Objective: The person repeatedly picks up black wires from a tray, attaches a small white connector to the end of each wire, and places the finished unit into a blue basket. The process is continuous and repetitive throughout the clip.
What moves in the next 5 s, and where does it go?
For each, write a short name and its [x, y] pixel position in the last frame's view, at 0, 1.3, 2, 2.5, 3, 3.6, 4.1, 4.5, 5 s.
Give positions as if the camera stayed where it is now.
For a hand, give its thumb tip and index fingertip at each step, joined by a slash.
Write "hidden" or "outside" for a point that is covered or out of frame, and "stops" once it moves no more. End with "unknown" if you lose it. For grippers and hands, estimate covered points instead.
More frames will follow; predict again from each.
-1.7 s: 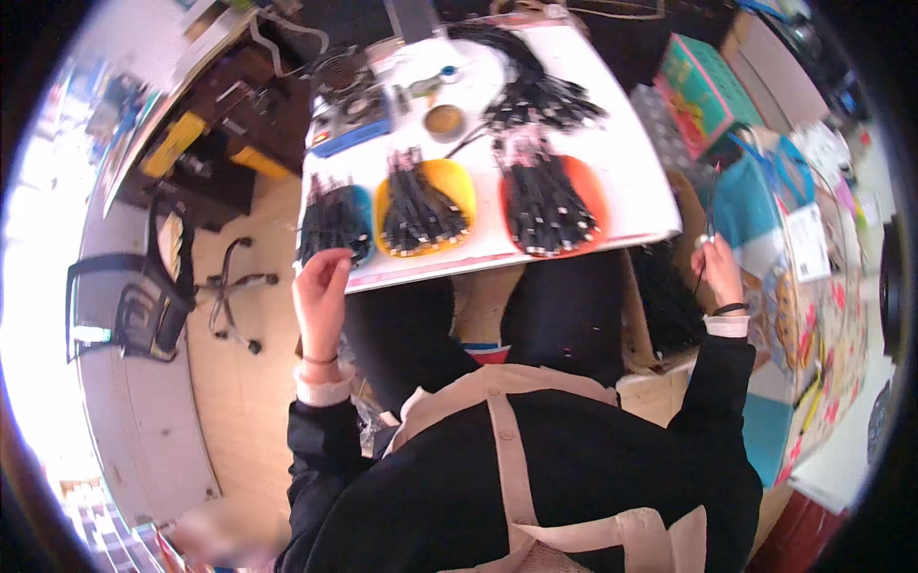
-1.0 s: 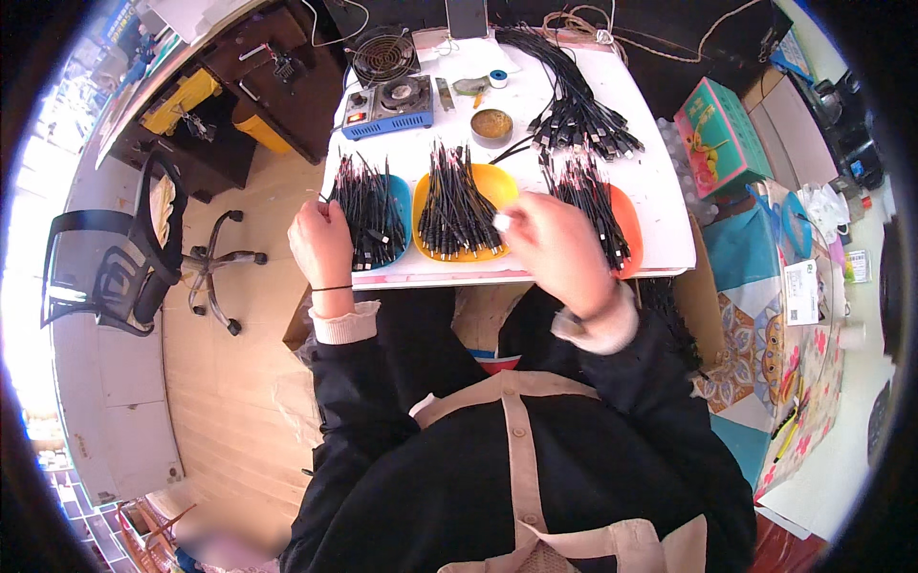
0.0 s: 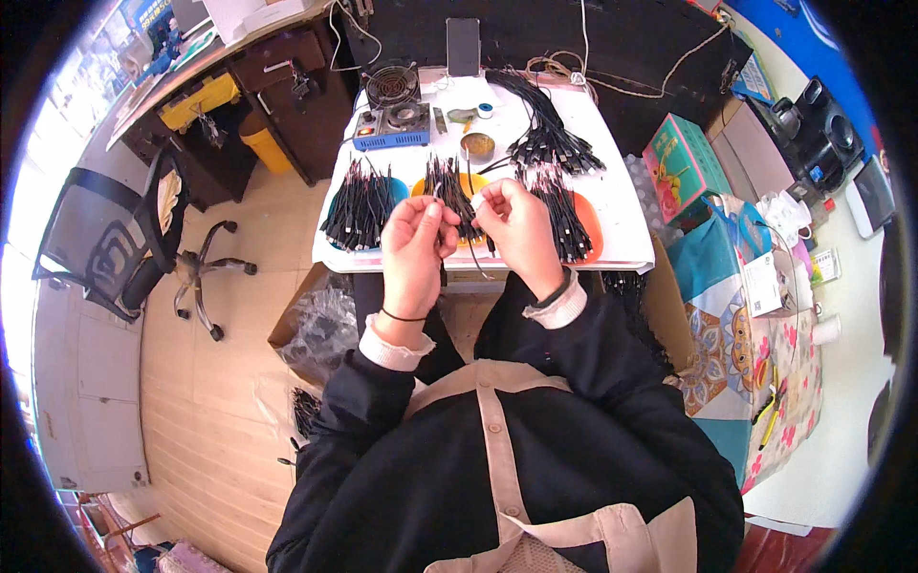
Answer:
short black connector wire: [442, 251] [451, 289] [493, 296] [507, 307] [512, 304] [502, 283] [501, 286] [517, 290] [518, 305]
short black connector wire: [472, 241] [472, 275] [504, 285] [515, 300] [517, 299] [507, 277] [506, 279] [519, 290] [521, 303]
short black connector wire: hidden hidden hidden hidden hidden [568, 220] [576, 211] [533, 270] [528, 290]
left hand: [432, 202]/[438, 201] [434, 238]/[446, 235] [498, 272]/[503, 270] [508, 294]/[515, 308] [510, 304]/[515, 298] [503, 282]/[507, 278] [505, 281]/[512, 279] [522, 249]/[533, 239] [527, 272]/[538, 266]
right hand: [479, 200]/[483, 200] [466, 258]/[461, 259] [523, 279]/[525, 266] [534, 290]/[527, 279] [530, 285]/[520, 279] [573, 206]/[580, 206] [577, 198]/[582, 198] [538, 271]/[548, 267] [550, 271]/[554, 258]

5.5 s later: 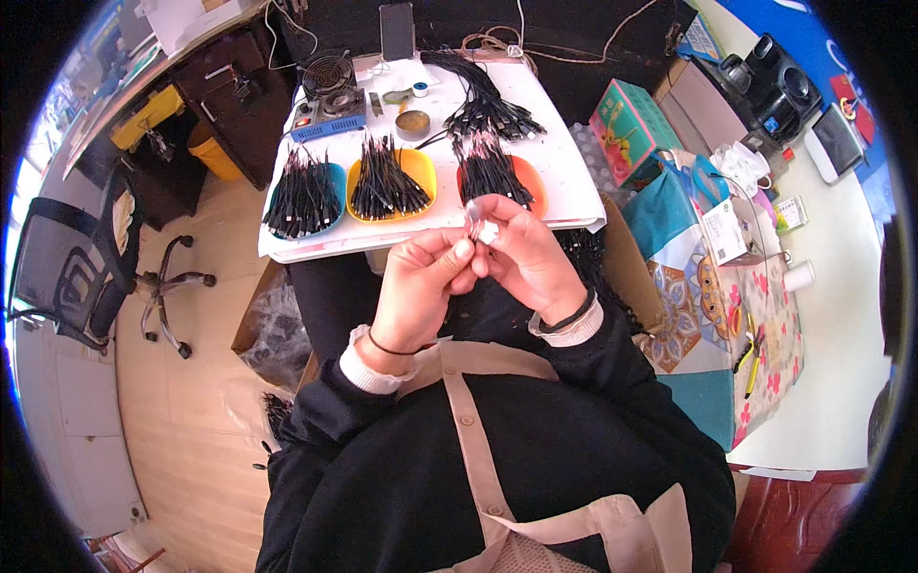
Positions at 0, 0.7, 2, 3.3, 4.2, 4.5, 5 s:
short black connector wire: [468, 251] [443, 247] [409, 148] hidden hidden hidden hidden
short black connector wire: [470, 246] [448, 242] [414, 147] hidden hidden hidden hidden
short black connector wire: [473, 244] [451, 242] [421, 152] hidden hidden hidden hidden
long black USB cable: hidden [496, 106] [446, 234] [450, 258] [478, 279] stops
left hand: [469, 243]/[483, 245] [445, 245]/[454, 254] [410, 81]/[429, 90] [448, 250]/[467, 248] [468, 282]/[483, 287] [471, 293]/[485, 297] [468, 291]/[480, 299]
right hand: [487, 225]/[475, 222] [499, 108]/[506, 109] [466, 294]/[473, 286] [472, 240]/[470, 229] [494, 259]/[476, 246] [483, 273]/[462, 267] [492, 256]/[470, 253]

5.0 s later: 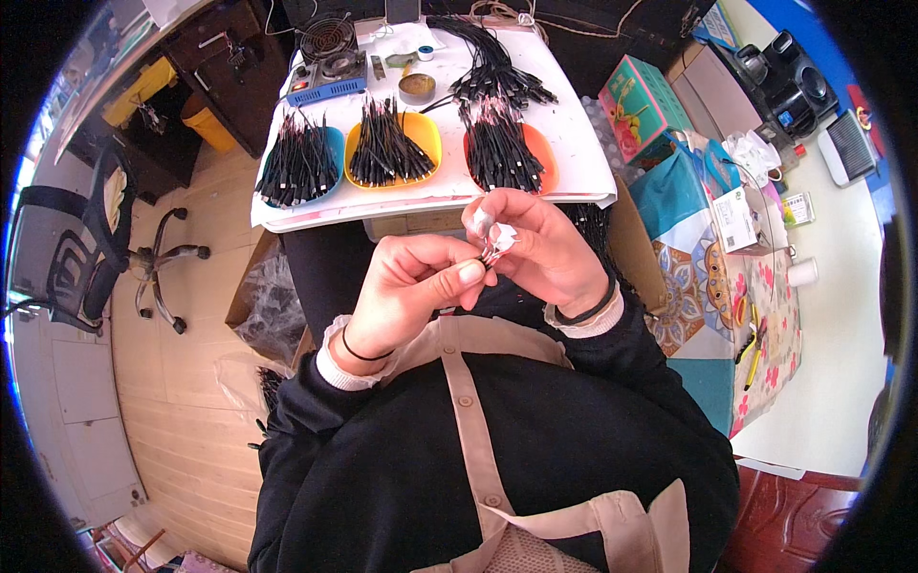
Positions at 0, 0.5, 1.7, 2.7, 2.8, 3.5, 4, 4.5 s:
long black USB cable: [485, 261] [488, 267] [468, 266] [462, 261] [463, 262] [468, 273] [471, 295] [462, 302]
left hand: [476, 267]/[489, 276] [476, 272]/[491, 278] [452, 268]/[465, 282] [453, 277]/[456, 263] [454, 280]/[459, 259] [460, 288]/[464, 284] [458, 300]/[469, 296] [446, 301]/[462, 301]
right hand: [505, 230]/[480, 225] [489, 243]/[467, 229] [494, 268]/[485, 243] [490, 264]/[490, 251] [489, 267]/[491, 256] [487, 283]/[492, 268] [499, 295]/[498, 285] [486, 305]/[477, 282]

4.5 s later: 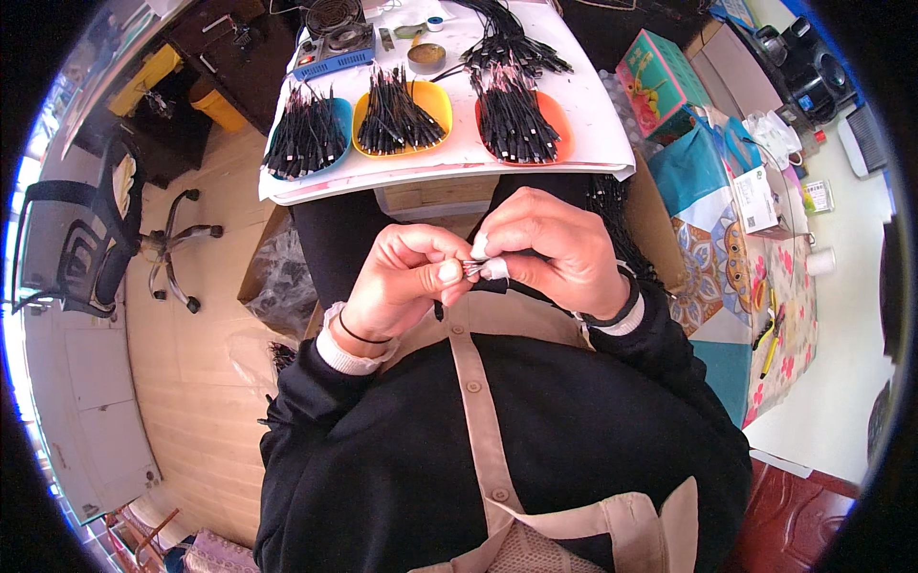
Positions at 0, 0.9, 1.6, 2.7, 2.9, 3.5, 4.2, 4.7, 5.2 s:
long black USB cable: [470, 269] [477, 266] [470, 308] [351, 126] [340, 158] [336, 161] [300, 174] [283, 178] [282, 168]
left hand: [454, 268]/[470, 268] [471, 270]/[478, 259] [472, 282]/[495, 281] [423, 43]/[423, 38] [410, 58]/[408, 58] [406, 60]/[406, 60] [326, 46]/[321, 45] [329, 47]/[326, 46] [333, 34]/[329, 30]
right hand: [496, 273]/[486, 248] [499, 264]/[499, 251] [493, 285]/[497, 268] [448, 241]/[447, 240] [449, 245]/[447, 246] [452, 237]/[453, 240] [452, 250]/[453, 248] stops

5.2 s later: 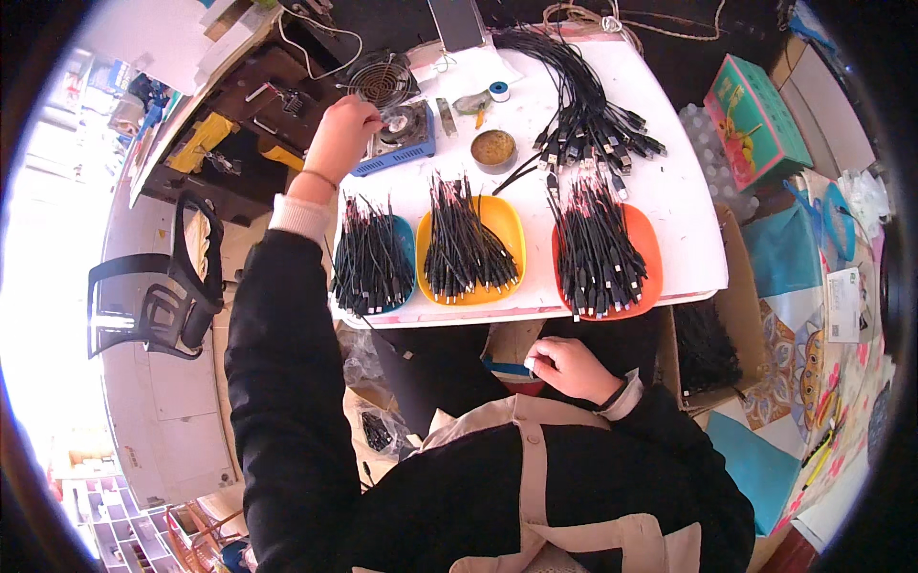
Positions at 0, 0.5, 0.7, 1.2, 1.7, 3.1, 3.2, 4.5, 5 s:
long black USB cable: [351, 286] [532, 391] [744, 377] [704, 304] hidden hidden hidden hidden hidden
short black connector wire: hidden hidden hidden hidden [370, 223] [446, 437] [449, 436] [494, 471] [500, 451]
short black connector wire: hidden hidden hidden hidden hidden [471, 422] [474, 422] [502, 458] [507, 445]
left hand: [380, 124]/[375, 119] [536, 368]/[568, 347] [573, 360]/[596, 310] [380, 277]/[379, 273] [397, 208]/[385, 212] [439, 415]/[456, 420] [443, 417]/[461, 419] [491, 442]/[502, 454] [494, 438]/[505, 450]
right hand: [533, 365]/[535, 360] [501, 408]/[513, 365] [720, 394]/[730, 363] [722, 271]/[718, 280] [681, 277]/[675, 266] [491, 430]/[502, 420] [492, 432]/[503, 421] [530, 446]/[526, 427] [526, 444]/[524, 428]

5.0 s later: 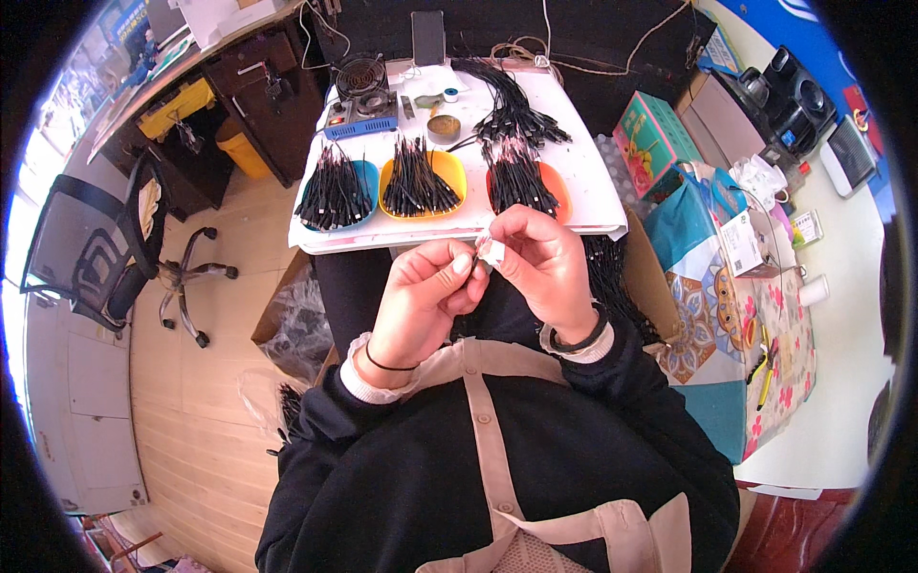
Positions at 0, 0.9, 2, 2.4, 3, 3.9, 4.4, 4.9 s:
short black connector wire: [469, 269] [472, 242] [483, 260] [487, 263] [497, 246] [439, 254] [413, 209] [483, 259]
short black connector wire: [475, 261] [477, 237] [486, 257] [490, 258] [500, 243] [441, 257] [420, 212] [488, 254]
short black connector wire: hidden [540, 184] [492, 242] [497, 244] [502, 240] [444, 260] [426, 217] [493, 250]
long black USB cable: hidden hidden hidden hidden hidden [552, 88] [442, 263] [493, 228]
left hand: [464, 254]/[473, 272] [469, 245]/[480, 246] [486, 220]/[499, 213] [499, 231]/[512, 225] [497, 249]/[506, 259] [444, 216]/[457, 223] [392, 140]/[414, 148] [477, 260]/[491, 261]
right hand: [492, 248]/[488, 238] [540, 176]/[544, 176] [514, 228]/[521, 220] [519, 219]/[519, 212] [509, 227]/[498, 227] [548, 54]/[552, 60] [465, 289]/[469, 280] [521, 210]/[510, 198]

